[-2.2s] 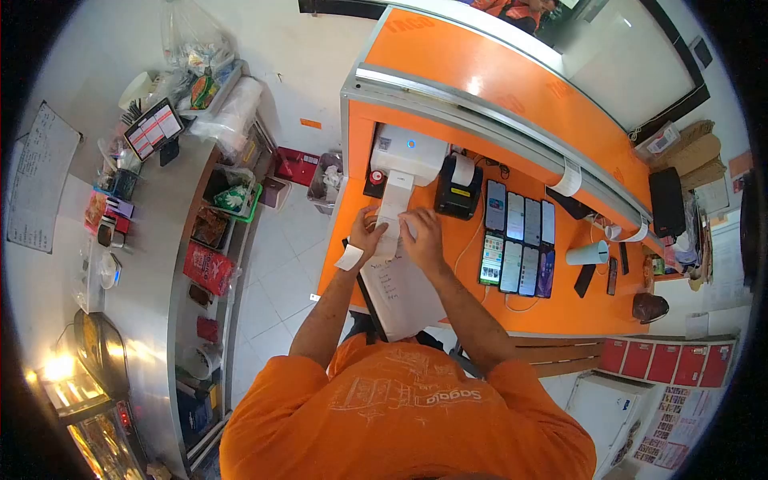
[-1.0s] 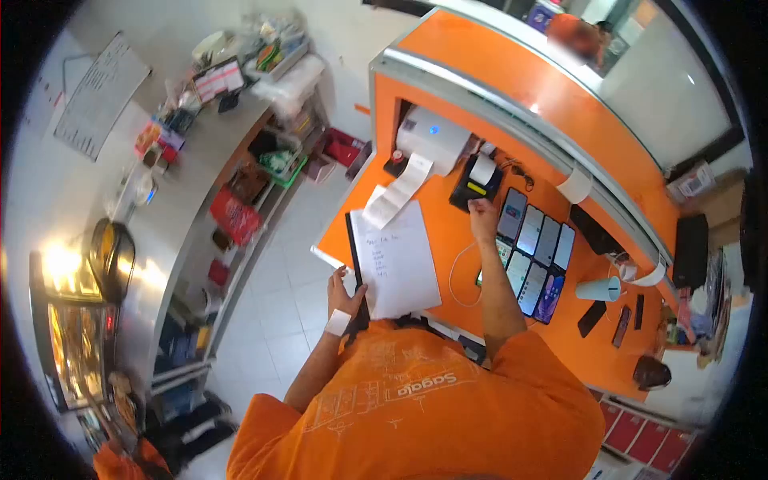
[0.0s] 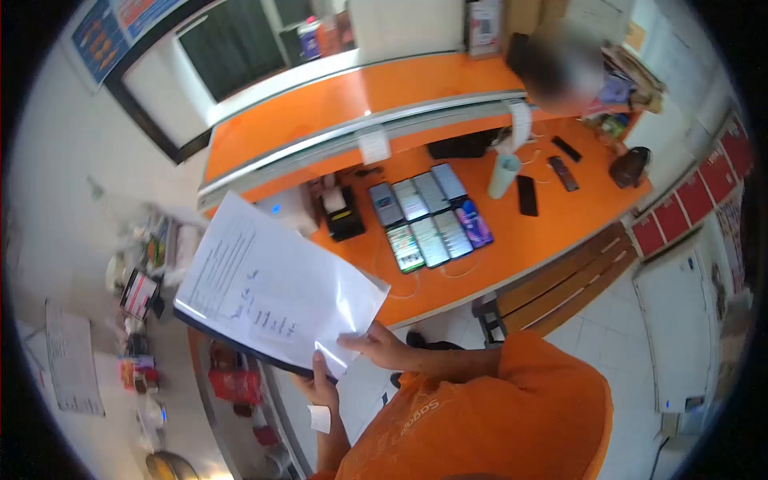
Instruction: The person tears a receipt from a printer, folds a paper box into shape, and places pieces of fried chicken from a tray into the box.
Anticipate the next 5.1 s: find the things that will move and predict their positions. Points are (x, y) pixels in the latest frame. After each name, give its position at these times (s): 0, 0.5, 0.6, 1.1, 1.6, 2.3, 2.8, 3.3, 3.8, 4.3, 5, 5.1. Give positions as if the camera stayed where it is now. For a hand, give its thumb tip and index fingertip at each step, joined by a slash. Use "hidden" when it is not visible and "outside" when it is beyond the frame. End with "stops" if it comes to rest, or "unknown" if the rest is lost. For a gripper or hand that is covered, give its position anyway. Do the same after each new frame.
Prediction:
white document folder with black spine: (276, 288) (600, 91) (623, 73) (613, 57) (626, 55) hidden hidden hidden hidden hidden hidden hidden
black zip pouch: (521, 58) (521, 58) (521, 58) (521, 58) (553, 56) hidden hidden hidden hidden hidden hidden hidden
small brown paper food box: hidden hidden hidden hidden hidden hidden outside outside outside outside (211, 479) outside
left hand: (318, 357)/(301, 343) (482, 253)/(476, 229) (503, 230)/(499, 207) (496, 202)/(485, 190) (509, 173)/(495, 161) (462, 264)/(442, 249) outside outside unknown
right hand: (342, 346)/(337, 326) (615, 152)/(614, 142) (635, 121)/(637, 113) (627, 65)/(629, 71) (597, 51)/(597, 48) (567, 114)/(564, 106) (395, 450)/(375, 445) outside outside outside (208, 474)/(213, 472) outside/(199, 472)

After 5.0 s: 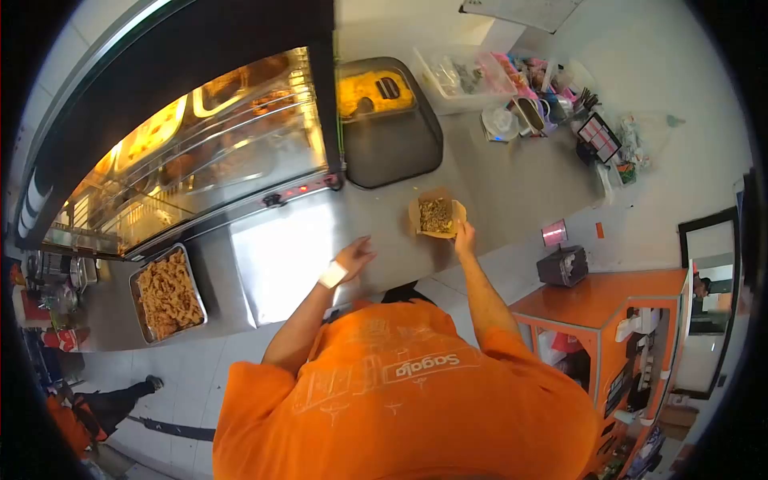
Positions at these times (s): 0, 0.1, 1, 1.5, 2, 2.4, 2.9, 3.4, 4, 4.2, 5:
left hand: (374, 258)/(367, 238) (414, 249)/(401, 218) (448, 218)/(443, 213) (452, 221)/(445, 218) (444, 215)/(429, 199) (444, 214)/(433, 191) (439, 213)/(430, 197) (436, 217)/(419, 201) (444, 219)/(438, 216) stops
right hand: (457, 220)/(453, 222) (461, 220)/(465, 209) (458, 223)/(460, 219) (455, 222)/(467, 213) (454, 220)/(465, 207) (458, 219)/(453, 193) (461, 219)/(452, 204) (456, 220)/(450, 205) (451, 218)/(452, 211) (445, 219)/(446, 215) (440, 211)/(440, 211)

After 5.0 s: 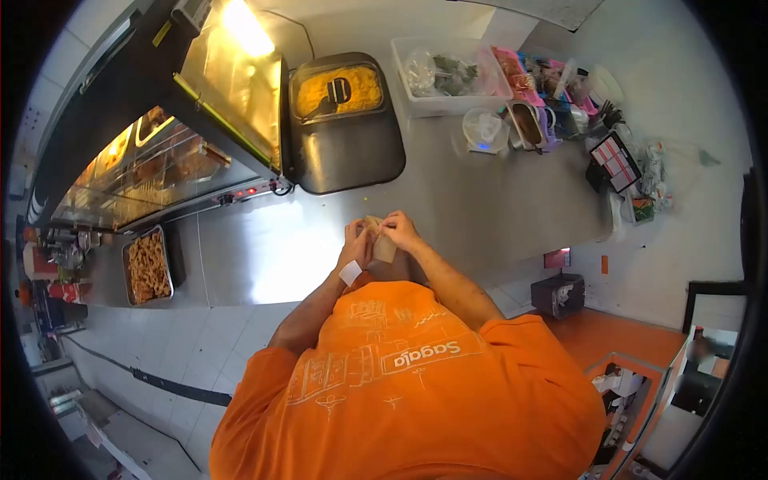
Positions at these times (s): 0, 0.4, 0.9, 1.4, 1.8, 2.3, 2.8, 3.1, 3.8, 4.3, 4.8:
small brown paper food box: (380, 239) (376, 233) (467, 185) stops
white cutting board: hidden hidden hidden hidden hidden hidden (73, 207) (73, 207) (73, 207) (101, 176) (73, 244)
left hand: (372, 240)/(371, 235) (378, 231)/(370, 217) (308, 265)/(303, 260) (354, 193)/(352, 179) (218, 269)/(206, 270) (158, 368)/(156, 371) (125, 350)/(125, 355) (112, 347)/(115, 352) (104, 338)/(104, 336) (93, 323)/(93, 321) (79, 307)/(81, 306)
right hand: (380, 229)/(382, 228) (383, 255)/(392, 221) (495, 146)/(498, 136) (453, 136)/(450, 125) (251, 270)/(259, 272) (137, 328)/(138, 336) (112, 329)/(116, 331) (97, 333)/(104, 333) (99, 292)/(102, 293) (81, 173)/(86, 168) (43, 269)/(47, 263)

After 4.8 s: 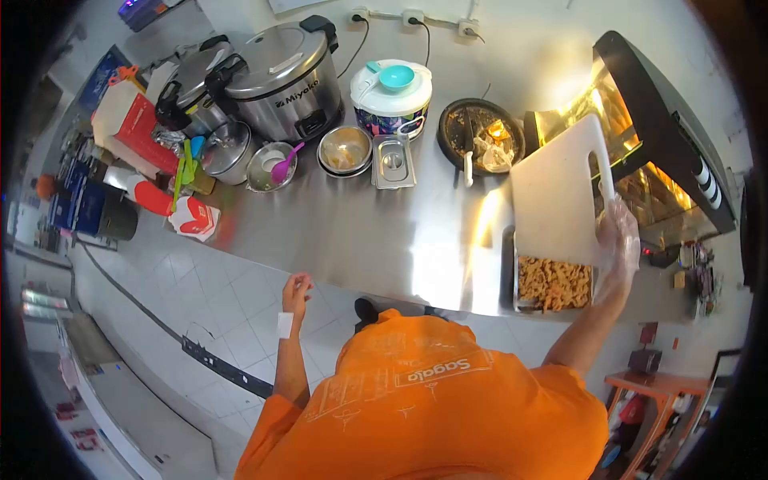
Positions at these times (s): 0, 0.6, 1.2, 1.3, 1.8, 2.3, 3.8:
white cutting board: (560, 192) (413, 252) (437, 242) stops
left hand: (306, 277)/(307, 275) (300, 238)/(301, 236) (199, 258)/(197, 257) (180, 251)/(179, 251) (150, 208)/(136, 210) (134, 216)/(134, 217) (491, 425)/(493, 421)
right hand: (612, 199)/(603, 193) (360, 270)/(369, 241) (316, 259)/(320, 253) (292, 248)/(296, 242) (239, 231)/(244, 225) (286, 235)/(290, 236) (382, 430)/(385, 429)

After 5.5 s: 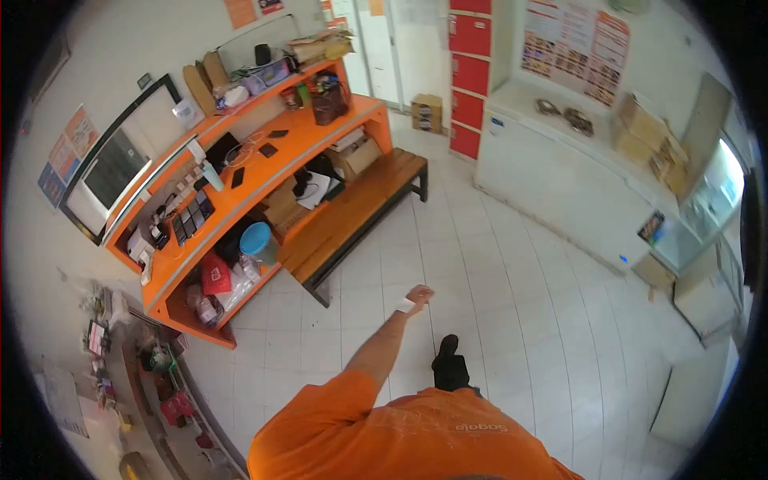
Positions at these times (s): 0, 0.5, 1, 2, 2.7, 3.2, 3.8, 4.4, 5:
stack of flat paper box blanks: (317, 37) (317, 37) (317, 37) (315, 30) (283, 16) (285, 98) (297, 143) stops
orange, yellow and green paper box: hidden hidden hidden hidden hidden hidden hidden (316, 102) (360, 121)
left hand: (432, 295)/(432, 292) (349, 277)/(345, 276) (313, 107)/(307, 105) (317, 32)/(315, 30) (275, 18)/(270, 19) (282, 111)/(284, 112) (295, 161)/(291, 169) (323, 117)/(321, 121) (366, 117)/(358, 130)
right hand: (507, 405)/(507, 409) (498, 236)/(498, 236) (434, 185)/(434, 187) (426, 139)/(427, 142) (423, 147)/(424, 151) (418, 156)/(418, 160) (411, 150)/(412, 152) (331, 90)/(328, 99) (355, 117)/(347, 118)

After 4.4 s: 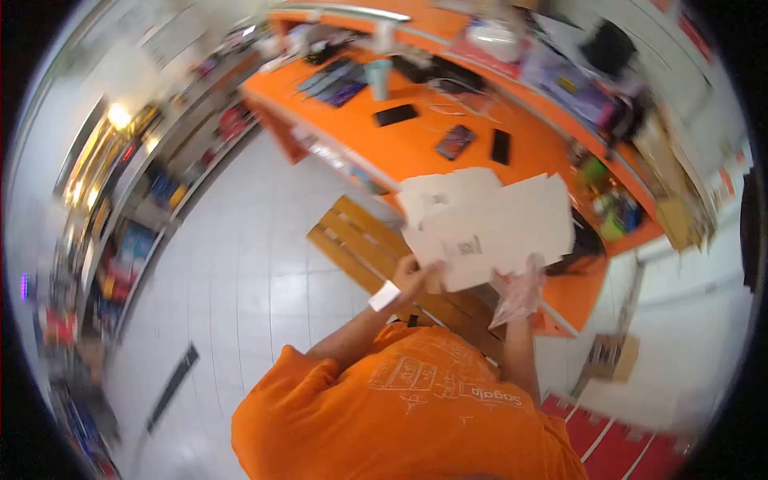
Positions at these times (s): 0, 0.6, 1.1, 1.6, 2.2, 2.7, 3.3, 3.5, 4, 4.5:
orange, yellow and green paper box: (498, 230) (307, 378) (214, 432) (172, 427) (103, 363) (96, 380) (78, 352) (80, 352) (73, 334) (59, 309)
left hand: (437, 265)/(439, 257) (303, 392)/(287, 371) (218, 434)/(202, 424) (174, 425)/(170, 420) (116, 384)/(114, 390) (98, 380)/(99, 379) (82, 359)/(82, 356) (85, 364)/(85, 358) (75, 336)/(76, 335) (64, 308)/(64, 307)
right hand: (536, 262)/(528, 253) (325, 370)/(311, 353) (217, 432)/(192, 422) (160, 430)/(161, 423) (111, 365)/(111, 360) (101, 380)/(93, 371) (80, 358)/(74, 355) (79, 354)/(76, 354) (73, 328)/(72, 328) (60, 305)/(57, 304)

